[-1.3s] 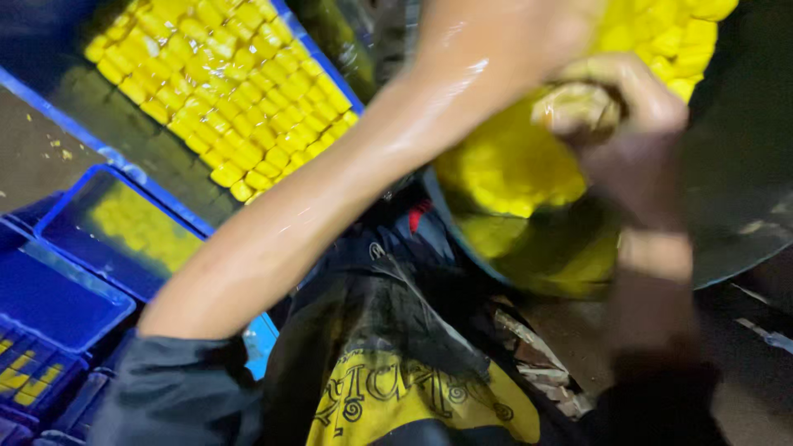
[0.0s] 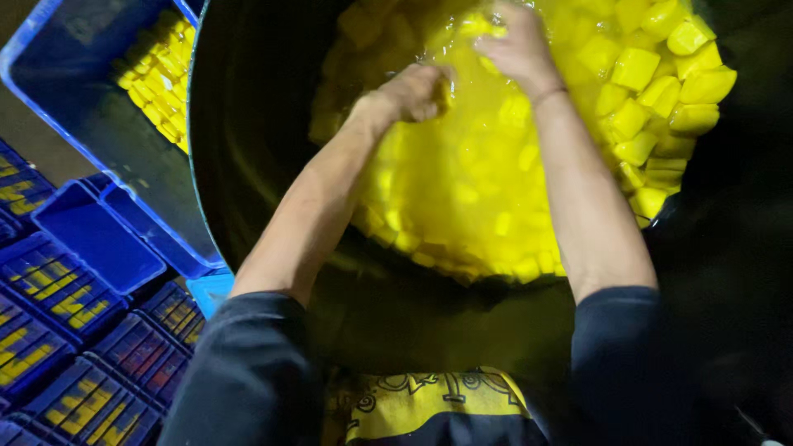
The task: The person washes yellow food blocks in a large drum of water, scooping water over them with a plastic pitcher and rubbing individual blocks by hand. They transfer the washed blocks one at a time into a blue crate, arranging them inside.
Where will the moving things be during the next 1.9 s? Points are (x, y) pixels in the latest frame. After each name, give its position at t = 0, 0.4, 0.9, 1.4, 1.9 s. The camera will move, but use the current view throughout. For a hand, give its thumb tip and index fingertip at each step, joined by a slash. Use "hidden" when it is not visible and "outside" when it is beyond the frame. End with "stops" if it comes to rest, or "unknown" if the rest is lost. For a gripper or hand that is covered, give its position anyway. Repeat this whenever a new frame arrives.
stack of yellow food blocks: (442, 93) (480, 85) (369, 95) (212, 109) (260, 234)
yellow food block: hidden hidden hidden (318, 187) (201, 222)
left hand: (442, 105)/(456, 87) (470, 56)/(492, 45) unknown
right hand: (471, 36)/(473, 7) (483, 92)/(495, 72) (450, 43)/(453, 28) (311, 209)/(307, 159) (206, 247)/(184, 195)

